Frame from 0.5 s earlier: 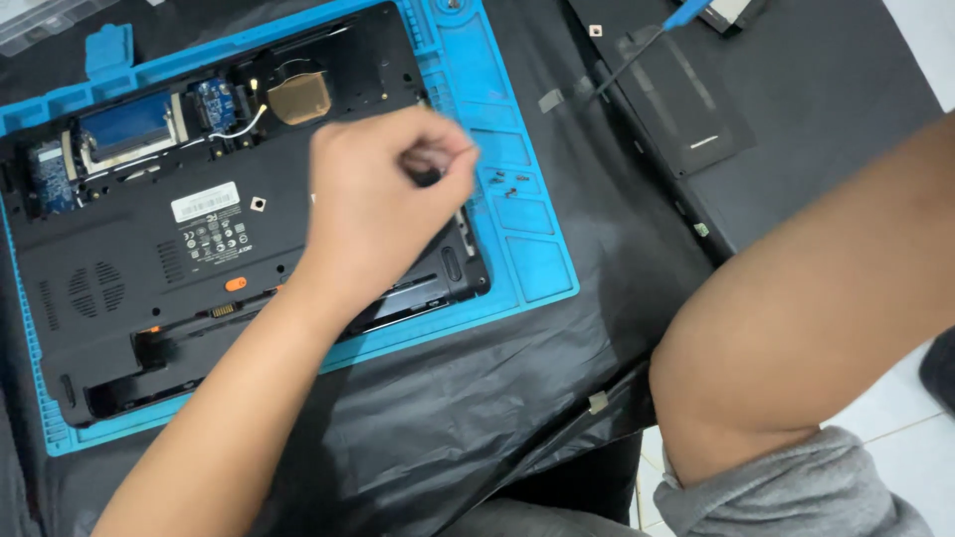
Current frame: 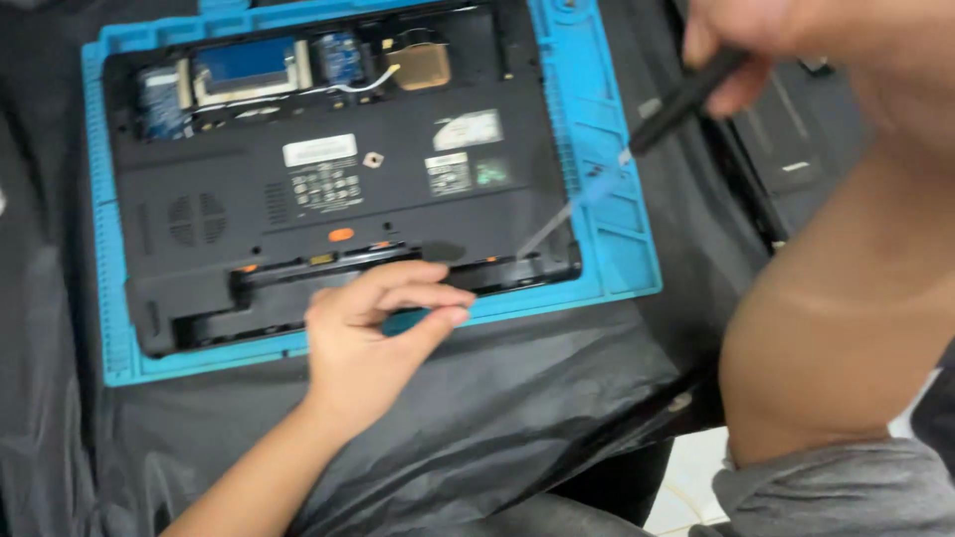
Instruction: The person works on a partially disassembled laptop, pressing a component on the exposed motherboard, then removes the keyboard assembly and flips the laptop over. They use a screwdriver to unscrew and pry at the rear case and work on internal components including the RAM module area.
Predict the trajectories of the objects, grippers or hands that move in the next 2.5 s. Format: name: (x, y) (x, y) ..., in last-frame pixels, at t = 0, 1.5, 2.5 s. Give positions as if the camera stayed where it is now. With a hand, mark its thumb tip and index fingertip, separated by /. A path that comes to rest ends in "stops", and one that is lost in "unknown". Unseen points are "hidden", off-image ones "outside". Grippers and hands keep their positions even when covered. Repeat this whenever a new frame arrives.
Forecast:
black-handled screwdriver with blue tape: (639, 143) (578, 202) (520, 203)
right hand: (725, 23)/(696, 55) (642, 104)/(648, 45) (529, 127)/(554, 122)

